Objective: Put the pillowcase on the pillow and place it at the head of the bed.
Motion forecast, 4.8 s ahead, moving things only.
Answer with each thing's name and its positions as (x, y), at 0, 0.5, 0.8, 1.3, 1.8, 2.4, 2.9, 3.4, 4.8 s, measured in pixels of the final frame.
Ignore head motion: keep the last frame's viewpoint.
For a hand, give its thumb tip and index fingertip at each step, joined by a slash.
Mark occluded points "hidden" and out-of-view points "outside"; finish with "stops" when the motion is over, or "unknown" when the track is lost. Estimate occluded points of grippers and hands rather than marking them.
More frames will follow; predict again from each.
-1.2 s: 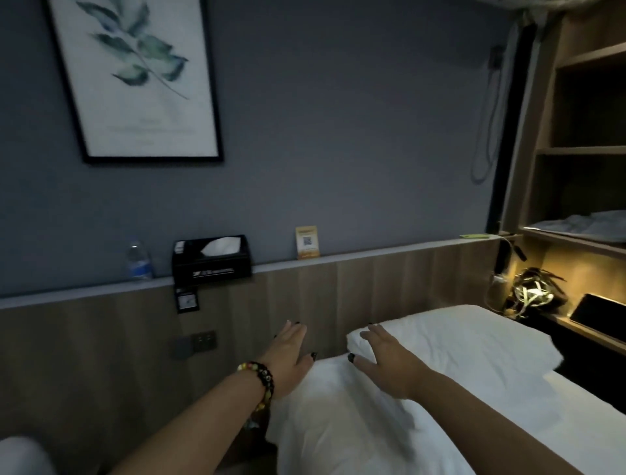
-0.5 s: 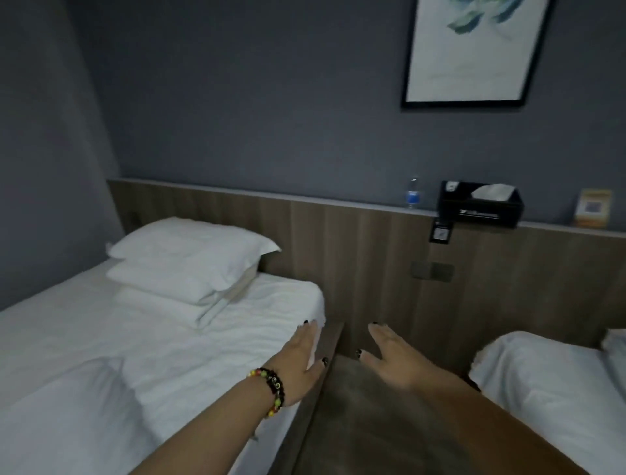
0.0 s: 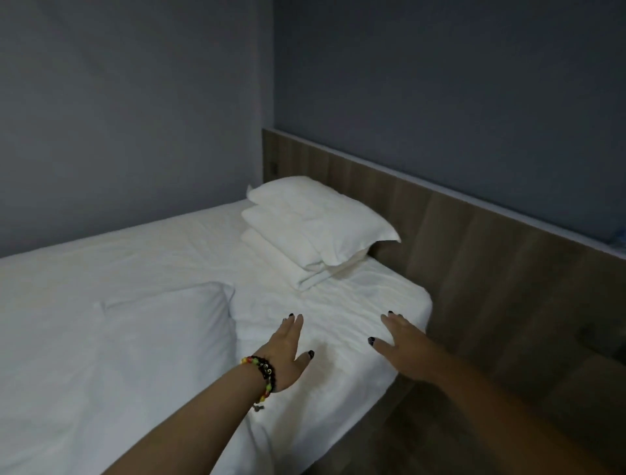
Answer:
white pillow in pillowcase: (161, 377) (161, 377) (161, 377) (166, 372) (170, 329) (183, 310) (286, 325) (443, 441) outside
left hand: (311, 345)/(298, 308) (169, 347)/(147, 323) (151, 395)/(119, 375) (166, 414)/(125, 397) (160, 362)/(150, 371) (202, 312)/(175, 262) (298, 315)/(291, 305) (456, 384)/(433, 384) outside
right hand: (369, 335)/(382, 309) (220, 327)/(233, 312) (194, 371)/(213, 355) (192, 400)/(220, 393) (183, 331)/(206, 321) (220, 292)/(216, 284) (332, 312)/(329, 283) (545, 457)/outside unknown

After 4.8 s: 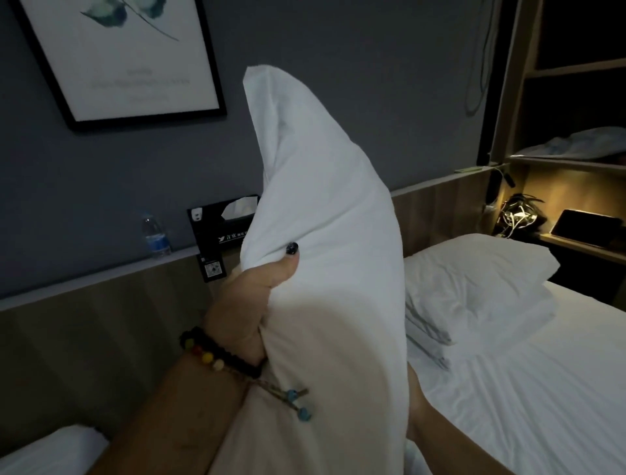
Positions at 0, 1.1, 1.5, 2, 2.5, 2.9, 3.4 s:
white pillow in pillowcase: (328, 304) (437, 212) (456, 239) (463, 261) (459, 258) (457, 253) (461, 250)
left hand: (304, 253)/(297, 252) (417, 160)/(411, 156) (440, 250)/(442, 233) (444, 275)/(442, 258) (433, 270)/(425, 266) (426, 257)/(423, 259) (426, 266)/(428, 260)

